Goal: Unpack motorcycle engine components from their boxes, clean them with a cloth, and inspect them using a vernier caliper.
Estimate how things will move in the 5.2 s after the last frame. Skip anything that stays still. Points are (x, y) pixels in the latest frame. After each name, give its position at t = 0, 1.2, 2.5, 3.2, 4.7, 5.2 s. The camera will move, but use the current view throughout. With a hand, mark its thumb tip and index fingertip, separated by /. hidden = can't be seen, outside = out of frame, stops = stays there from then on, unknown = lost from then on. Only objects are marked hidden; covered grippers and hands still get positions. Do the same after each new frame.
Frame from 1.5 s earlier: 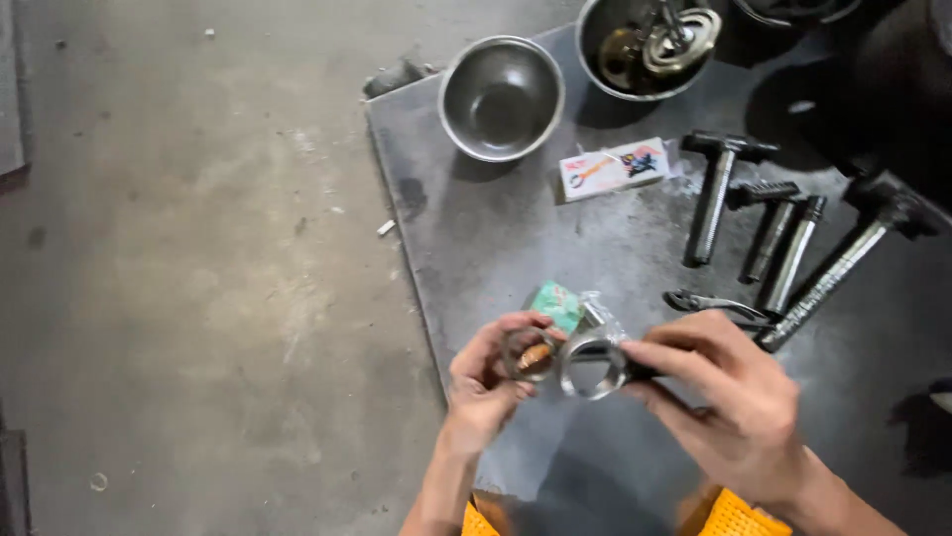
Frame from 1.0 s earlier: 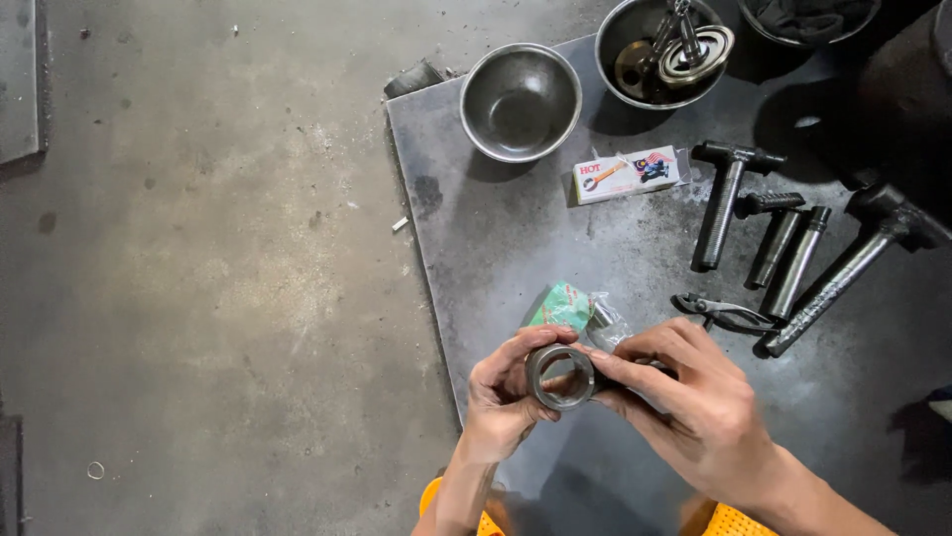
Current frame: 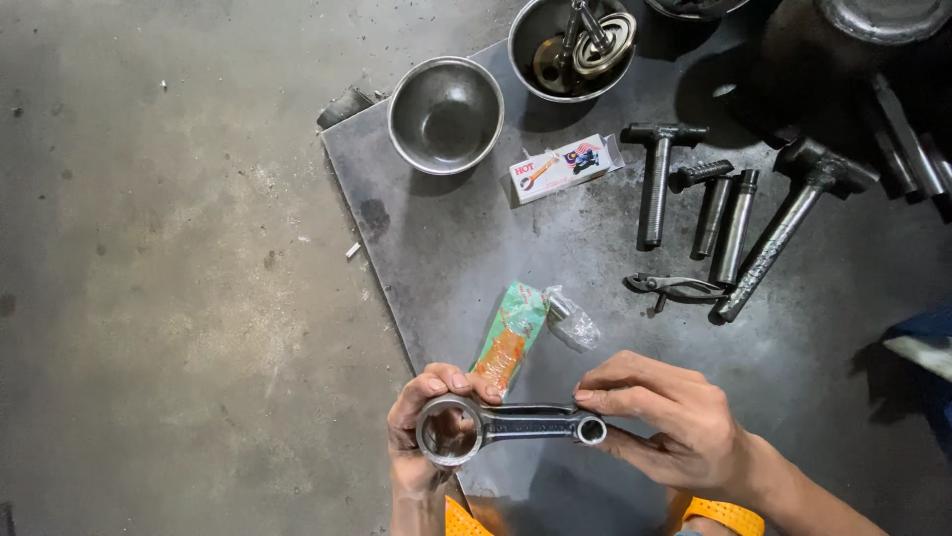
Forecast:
shiny steel connecting rod: (509, 427) (528, 428) (510, 420) (578, 340) (570, 335) (580, 334)
dark worn connecting rod: (513, 409) (532, 410) (513, 403) (549, 386) (522, 341) (493, 367)
left hand: (465, 432)/(443, 390) (473, 450)/(460, 403) (467, 425)/(446, 391) (504, 389)/(499, 330) (540, 360)/(522, 310) (474, 331)/(496, 315)
right hand: (589, 435)/(587, 396) (609, 429)/(593, 385) (577, 437)/(565, 385) (623, 362)/(620, 345) (573, 353)/(562, 341) (585, 343)/(571, 335)

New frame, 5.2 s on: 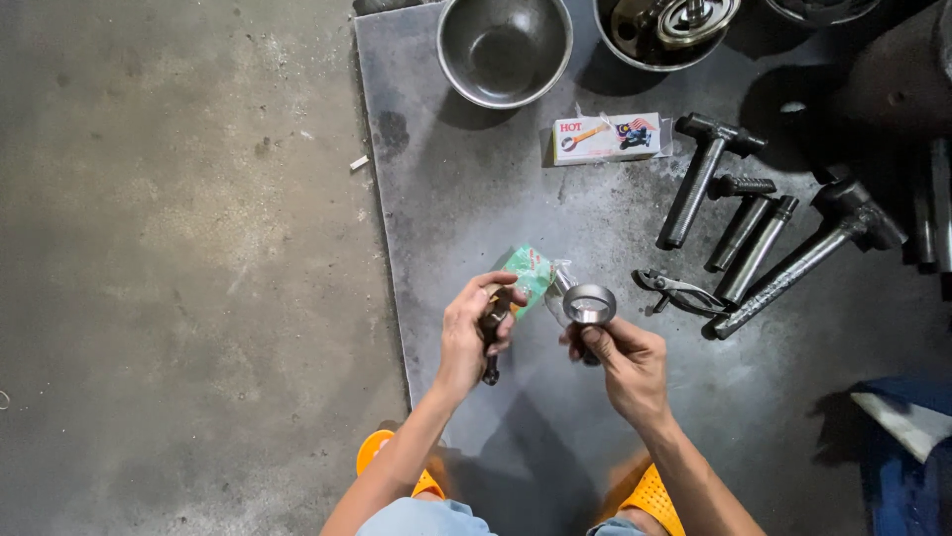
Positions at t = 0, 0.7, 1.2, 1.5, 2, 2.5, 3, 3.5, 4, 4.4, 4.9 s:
shiny steel connecting rod: (591, 320) (567, 295) (633, 302) (659, 190) (511, 75) (530, 62) stops
dark worn connecting rod: (492, 331) (449, 346) (437, 302) (430, 273) (415, 219) (464, 225) (506, 231) (544, 236) (590, 234) stops
green and orange plastic packet: (518, 286) (508, 287) (461, 281) (461, 281) (461, 281) (461, 281) (461, 281) (461, 281) (473, 295) (521, 277) (479, 276)
steel pin in clear plastic bag: (562, 286) (556, 278) (600, 304) (616, 199) (512, 101) (520, 97) (526, 91) stops
copper needle bearing: hidden (534, 299) (538, 291) (506, 265) (445, 214) (464, 126) (478, 91) (490, 50) stops
left hand: (484, 289)/(507, 278) (523, 322)/(502, 283) (535, 309)/(533, 273) (534, 303)/(542, 279) (453, 223)/(442, 193) (474, 128)/(471, 103) (514, 70)/(504, 72) (518, 184)/(526, 176) (482, 270)/(467, 259) (506, 258)/(511, 248) (471, 267)/(477, 269)
right hand: (590, 330)/(577, 319) (569, 309)/(570, 276) (614, 304)/(608, 294) (637, 199)/(638, 210) (527, 94)/(532, 87) (549, 60)/(548, 56) (603, 145)/(605, 142) (537, 251)/(539, 253) (570, 246)/(583, 230) (520, 258)/(517, 246) (586, 164)/(589, 158)

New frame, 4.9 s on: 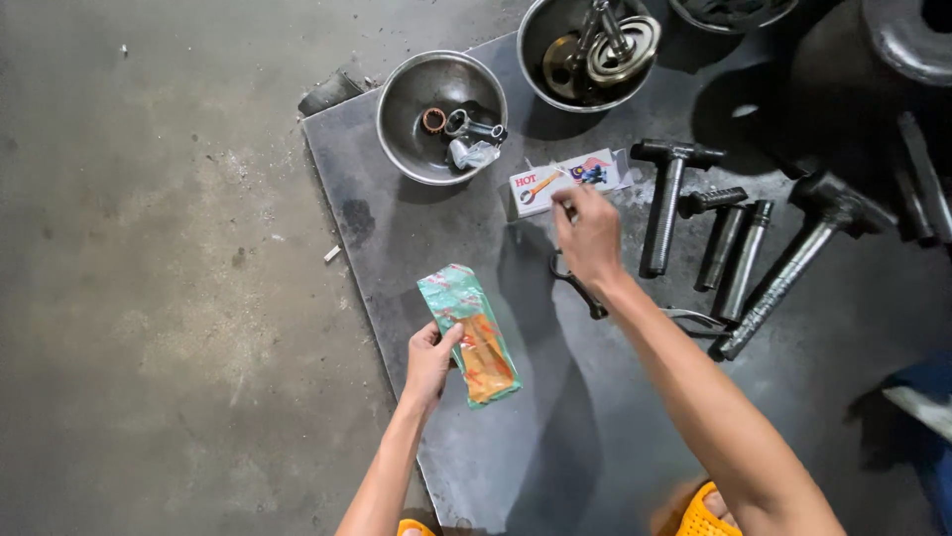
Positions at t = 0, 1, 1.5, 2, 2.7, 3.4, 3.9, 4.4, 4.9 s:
green and orange plastic packet: (469, 335) (495, 343) stops
steel pin in clear plastic bag: (473, 153) (489, 262) (545, 312) (494, 327) (547, 327) (580, 312) stops
bare steel crank pin: hidden hidden hidden hidden hidden (599, 6) outside (643, 172) (588, 207)
left hand: (460, 326)/(468, 326) (423, 259)/(454, 234) (507, 337)/(512, 292) (464, 347)/(464, 308) (546, 339)/(539, 325) (533, 258)/(526, 247) (524, 270)/(518, 260) (614, 184)/(619, 172) (593, 220)/(593, 202)
right hand: (549, 207)/(550, 200) (518, 214)/(522, 231) (595, 264)/(532, 284) (503, 294)/(480, 308) (556, 322)/(551, 320) (620, 4)/(589, 1) outside (658, 195)/(663, 134) (617, 221)/(611, 166)

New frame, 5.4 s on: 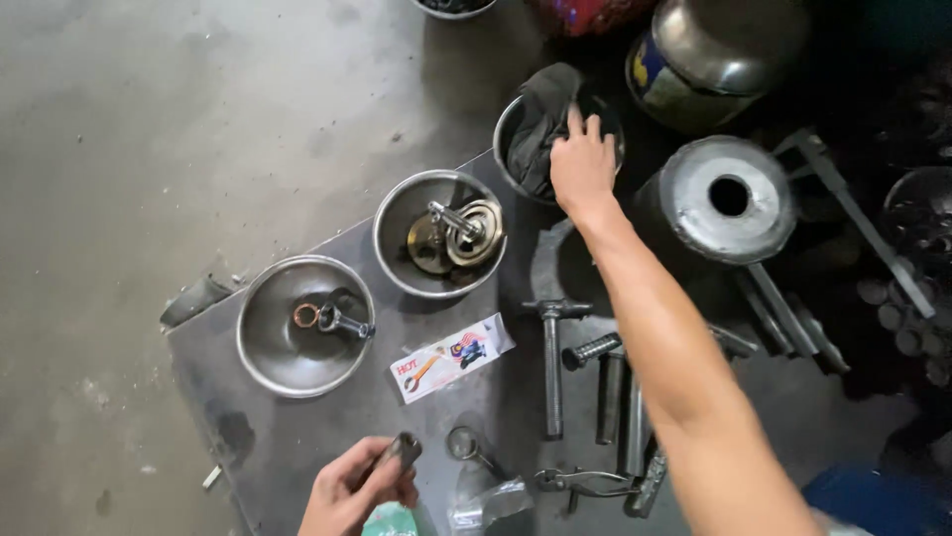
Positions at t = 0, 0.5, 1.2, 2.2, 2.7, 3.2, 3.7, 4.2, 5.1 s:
bare steel crank pin: (397, 454) (377, 438) (387, 431) (341, 472) (426, 482) (444, 469) (476, 461) (484, 488) (491, 503)
dark grey cloth: (546, 127) (763, 97) (669, 186) (686, 276) (615, 390) (586, 404) (542, 391) (549, 395) (555, 398)
left hand: (393, 462)/(406, 453) (364, 450)/(381, 438) (371, 444)/(388, 432) (367, 460)/(377, 444) (424, 501)/(433, 467) (450, 496)/(429, 460) (475, 519)/(475, 484) (481, 533)/(479, 470) outside/(493, 480)
right hand: (564, 147)/(561, 130) (725, 76)/(744, 43) (701, 222)/(685, 208) (712, 246)/(724, 235) (648, 433)/(653, 405) (669, 476)/(646, 458) (491, 449)/(476, 441) (504, 468)/(500, 479) (506, 492)/(491, 479)

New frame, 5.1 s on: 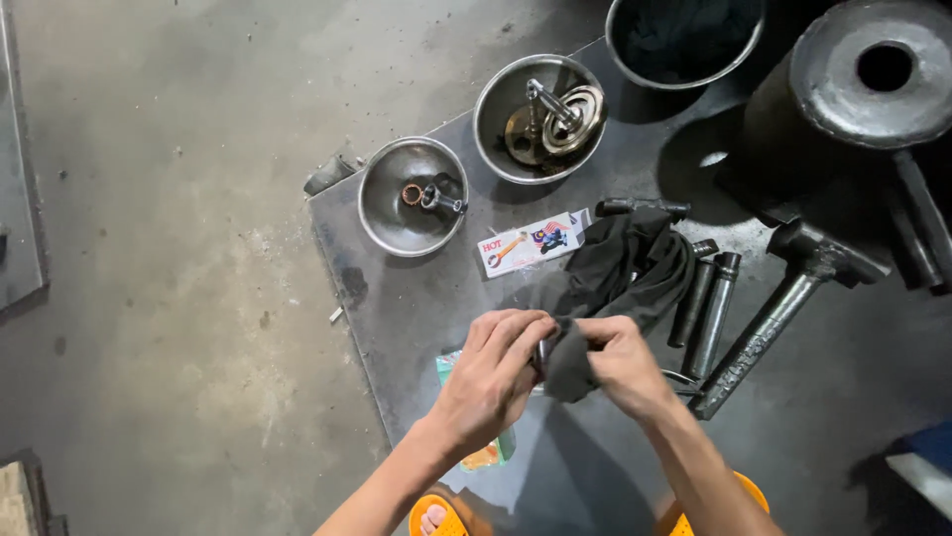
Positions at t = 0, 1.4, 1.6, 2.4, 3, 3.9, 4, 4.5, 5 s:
shiny steel connecting rod: (442, 199) (442, 199) (442, 199) (442, 199) (442, 199) (442, 199) (442, 199) (456, 214) (394, 254)
copper needle bearing: (412, 195) (412, 195) (412, 195) (398, 194) (436, 303) (488, 303) (508, 303) (522, 307) (528, 298)
bare steel crank pin: (543, 353) (573, 366) (588, 358) (593, 342) (482, 298) (498, 306) (512, 306) (523, 312) (530, 298)
dark grey cloth: (622, 286) (644, 295) stops
left hand: (526, 374)/(544, 318) (551, 387)/(570, 331) (531, 371)/(550, 326) (408, 206)/(407, 203) (453, 323)/(450, 282) (476, 319)/(473, 282) (451, 286)/(448, 256) (433, 219)/(442, 197) (391, 268)/(370, 225)
right hand: (560, 355)/(548, 343) (613, 373)/(600, 334) (587, 370)/(581, 354) (595, 364)/(593, 335) (491, 324)/(487, 280) (519, 326)/(513, 295) (527, 320)/(522, 296) (544, 319)/(534, 305) (551, 312)/(546, 290)

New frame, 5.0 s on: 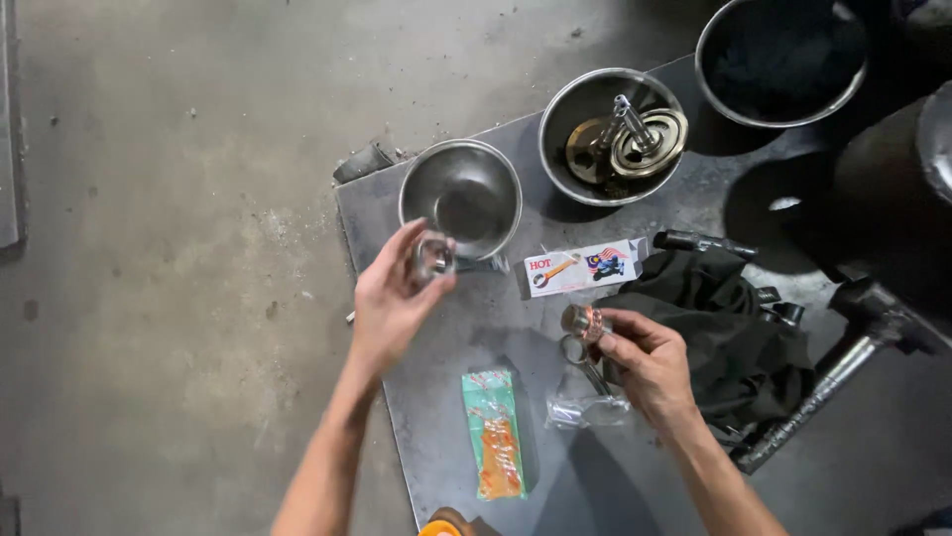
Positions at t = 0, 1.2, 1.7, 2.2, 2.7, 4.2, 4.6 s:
shiny steel connecting rod: (458, 262) (531, 411) (539, 412) (537, 412) (553, 409) (469, 361) (494, 361)
copper needle bearing: (589, 325) (530, 410) (540, 408) (531, 406) (551, 407) (481, 351) (492, 351)
bare steel crank pin: (582, 322) (545, 399) (555, 394) (532, 396) (563, 394) (594, 188) (580, 200)
left hand: (450, 276)/(432, 225) (518, 389)/(527, 344) (544, 396)/(543, 351) (530, 387)/(531, 353) (537, 382)/(561, 427) (485, 363)/(477, 336) (480, 346)/(502, 325)
right hand: (606, 340)/(599, 314) (560, 398)/(560, 359) (566, 398)/(567, 362) (557, 397)/(553, 363) (592, 387)/(572, 349) (579, 203)/(591, 186) (524, 362)/(513, 319)

